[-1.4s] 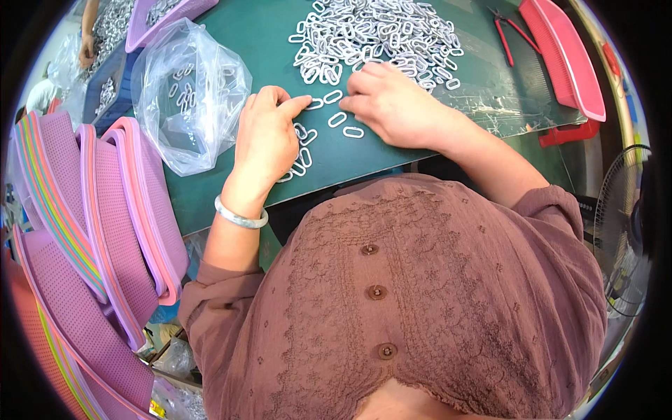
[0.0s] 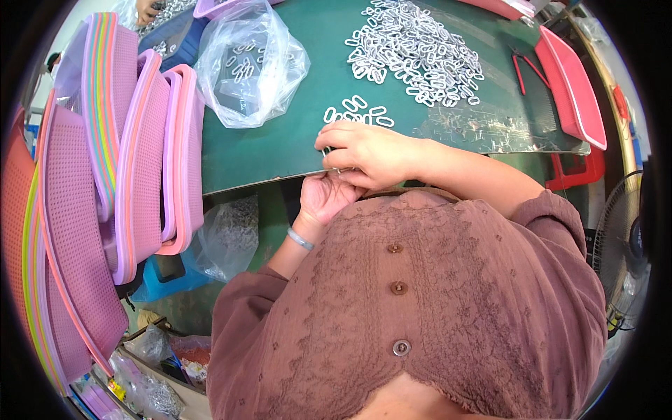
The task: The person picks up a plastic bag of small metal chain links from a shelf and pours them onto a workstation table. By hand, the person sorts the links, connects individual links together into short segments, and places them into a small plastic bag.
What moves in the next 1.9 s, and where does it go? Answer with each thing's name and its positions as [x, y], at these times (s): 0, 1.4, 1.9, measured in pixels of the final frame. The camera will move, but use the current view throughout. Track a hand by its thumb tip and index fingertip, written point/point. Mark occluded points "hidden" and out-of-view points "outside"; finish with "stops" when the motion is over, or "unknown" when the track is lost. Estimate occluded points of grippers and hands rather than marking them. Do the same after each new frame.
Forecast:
handful of silver oval chain links: [355, 118] hidden [330, 205]
left hand: [322, 153]/[347, 140] [324, 159]/[340, 149] [311, 178]/[338, 177]
right hand: [345, 176]/[331, 166] [340, 193]/[321, 177] [356, 176]/[342, 165]

